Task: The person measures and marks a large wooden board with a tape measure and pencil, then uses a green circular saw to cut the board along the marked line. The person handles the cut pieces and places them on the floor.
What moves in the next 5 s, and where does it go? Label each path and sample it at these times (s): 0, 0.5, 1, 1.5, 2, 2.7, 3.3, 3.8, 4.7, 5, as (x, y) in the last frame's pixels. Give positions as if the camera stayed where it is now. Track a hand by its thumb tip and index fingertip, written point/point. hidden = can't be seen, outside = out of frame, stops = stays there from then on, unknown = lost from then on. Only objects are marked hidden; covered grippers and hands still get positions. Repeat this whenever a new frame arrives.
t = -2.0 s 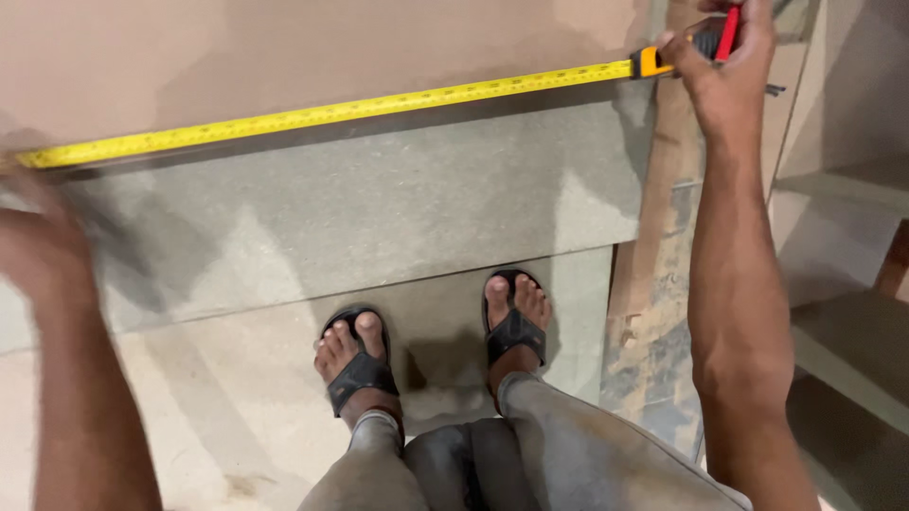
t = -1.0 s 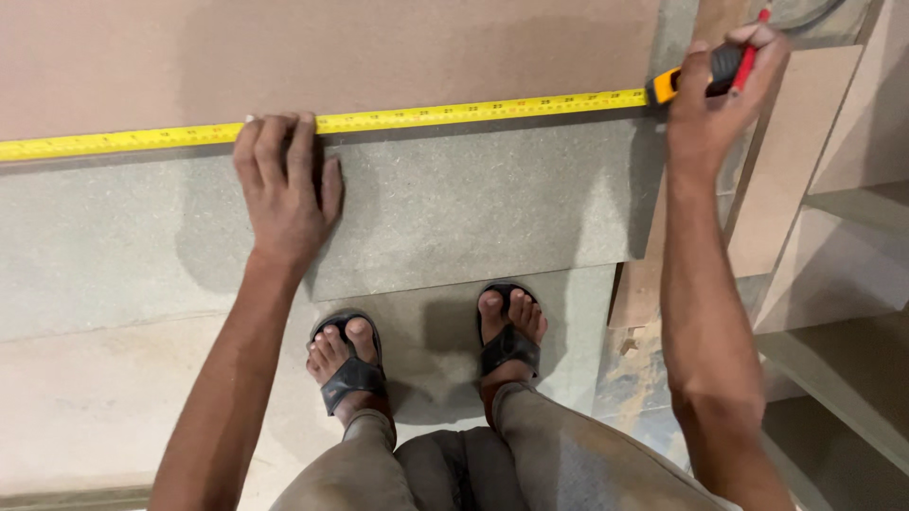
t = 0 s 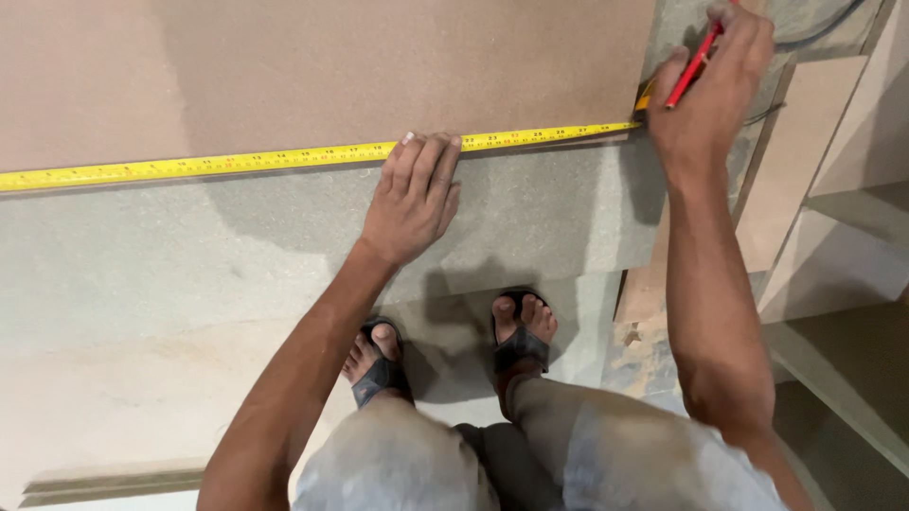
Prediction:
yellow and black tape measure: (650, 94) (682, 82) (684, 66) (685, 146) (454, 291) (398, 194) (396, 184) (398, 184) (465, 108) (477, 98)
red pencil: (696, 62) (581, 164) (723, 87) (721, 175) (485, 309) (438, 225) (439, 226) (444, 229) (563, 99) (571, 85)
left hand: (454, 187)/(453, 139) (449, 180)/(453, 139) (445, 158)/(460, 120) (381, 177)/(405, 175) (409, 183)/(435, 190) (376, 91)/(393, 130) (376, 119)/(389, 143) (384, 125)/(402, 142) (184, 85)/(227, 95) (194, 78)/(240, 94)
right hand: (690, 68)/(714, 22) (533, 130)/(526, 113) (666, 126)/(685, 30) (678, 178)/(712, 111) (439, 300)/(466, 268) (385, 207)/(418, 175) (393, 207)/(417, 174) (397, 211)/(427, 173) (493, 84)/(526, 54) (495, 74)/(537, 37)

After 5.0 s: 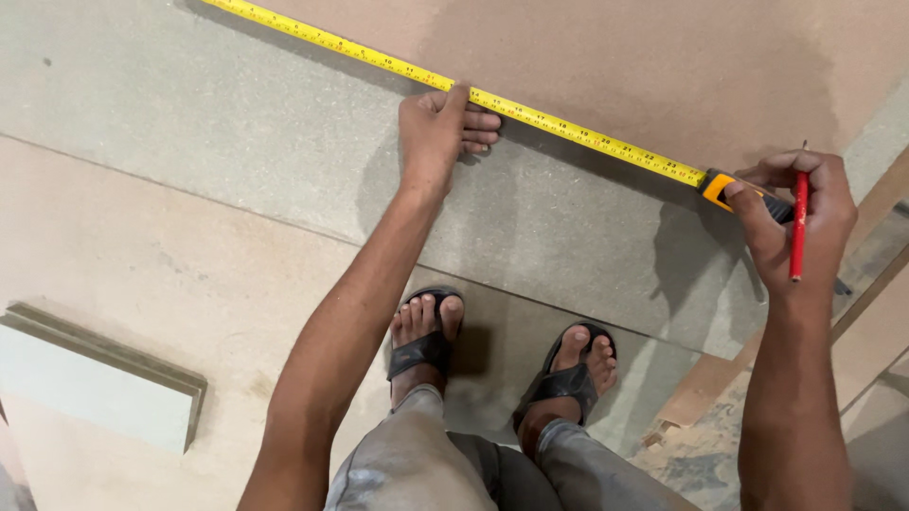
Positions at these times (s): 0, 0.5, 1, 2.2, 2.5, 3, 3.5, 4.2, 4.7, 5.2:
yellow and black tape measure: (739, 196) (765, 218) (806, 232) (849, 137) stops
red pencil: (800, 216) (814, 245) (839, 257) (704, 217) (690, 225) (698, 213) (697, 216) (704, 218) stops
left hand: (462, 80)/(483, 106) (485, 134)/(490, 156) (531, 192)/(548, 143) (556, 184)/(589, 153) (554, 187)/(587, 156) (549, 183)/(585, 148) (546, 192)/(579, 155) stops
right hand: (733, 181)/(778, 168) (755, 215)/(796, 200) (786, 221)/(823, 220) (658, 169)/(669, 163) (651, 178)/(667, 167) (647, 172)/(663, 169) (644, 172)/(662, 172) (650, 173)/(668, 168) (651, 170)/(670, 167) (655, 166)/(675, 163)

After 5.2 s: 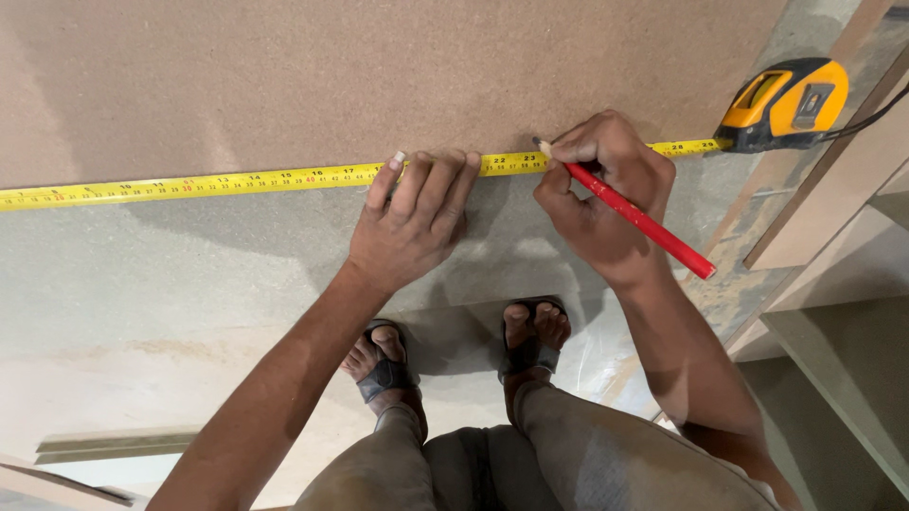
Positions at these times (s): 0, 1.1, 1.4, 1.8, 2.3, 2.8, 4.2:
yellow and black tape measure: (785, 105) (785, 105) (785, 105) (732, 135) (772, 237) (751, 202) outside
red pencil: (628, 209) (620, 200) (791, 175) (770, 156) (815, 196) (845, 97) outside
left hand: (454, 199)/(469, 154) (449, 196)/(464, 154) (439, 187)/(458, 149) (435, 200)/(462, 158) (299, 203)/(337, 200) outside/(163, 11) outside
right hand: (552, 153)/(570, 152) (552, 150)/(565, 154) (765, 96)/(752, 79) (709, 174)/(743, 83) (744, 176)/(782, 145) (739, 79)/(778, 73) outside

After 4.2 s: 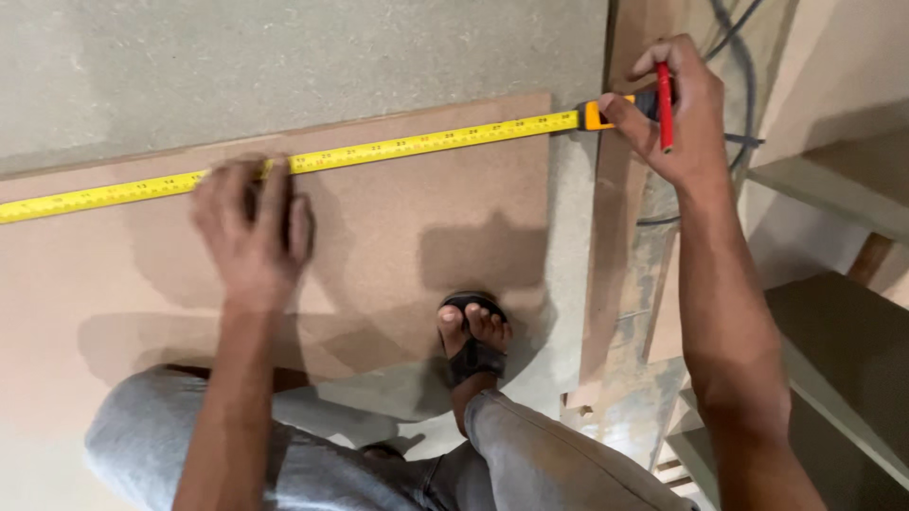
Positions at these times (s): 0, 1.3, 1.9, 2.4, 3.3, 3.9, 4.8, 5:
yellow and black tape measure: (619, 109) (603, 62) (603, 62) (603, 62) (603, 62) (603, 62) (491, 182) (496, 257)
red pencil: (665, 102) (506, 146) (525, 186) (534, 198) (532, 193) (570, 164) (529, 198) (529, 263)
left hand: (292, 197)/(271, 166) (378, 176)/(372, 123) (402, 198)/(393, 145) (406, 200)/(403, 149) (408, 203)/(403, 149) (394, 198)/(392, 141) (39, 209)/outside (57, 256)/outside
right hand: (605, 100)/(647, 78) (437, 125)/(440, 111) (459, 150)/(460, 137) (468, 155)/(469, 144) (463, 147)/(468, 138) (504, 101)/(502, 91) (491, 203)/(506, 138) (491, 270)/(509, 220)

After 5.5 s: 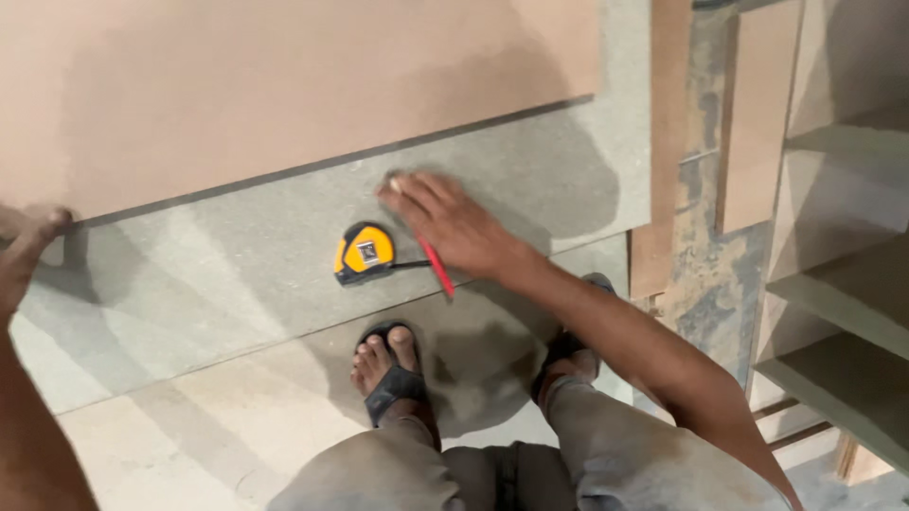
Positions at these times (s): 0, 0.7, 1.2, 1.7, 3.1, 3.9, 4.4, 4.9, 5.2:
red pencil: (429, 253) (405, 238) stops
large brown wooden board: (298, 78) (285, 11) outside outside outside stops
long narrow wooden strip: (668, 121) (672, 12) (795, 52) (646, 17) outside outside outside outside outside
left hand: (61, 214)/(58, 219) (132, 213)/(7, 172) (172, 141)/(67, 116) (225, 64)/outside outside outside outside outside outside
right hand: (401, 239)/(374, 198) (644, 139)/(684, 118) (729, 151)/(778, 114) (616, 148)/(644, 120) outside outside outside (620, 5)/outside (622, 6)/outside

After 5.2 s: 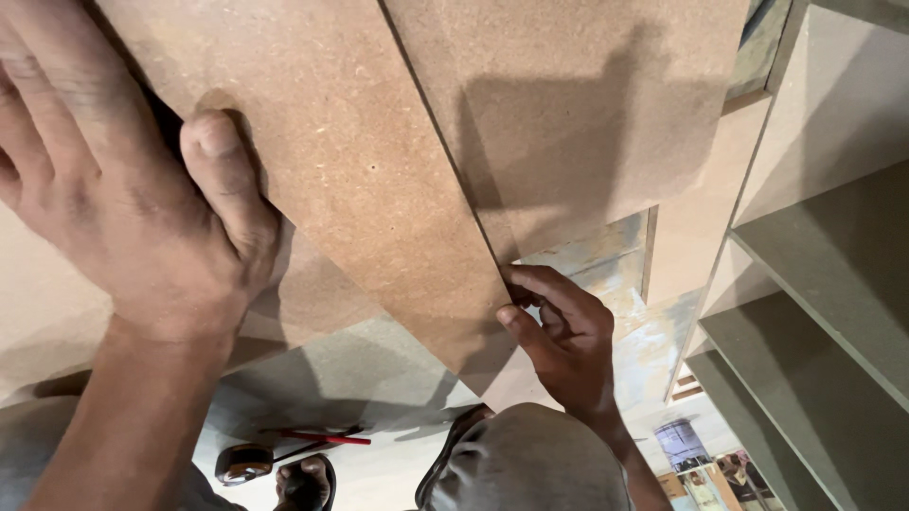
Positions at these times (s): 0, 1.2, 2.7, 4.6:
long narrow wooden strip: (334, 142) outside outside (262, 181)
left hand: (209, 115)/outside (274, 279)/(166, 181) (251, 249)/(162, 153) unknown
right hand: (506, 315)/(509, 271) (323, 136)/(340, 13) (286, 74)/outside (539, 299)/(565, 261)

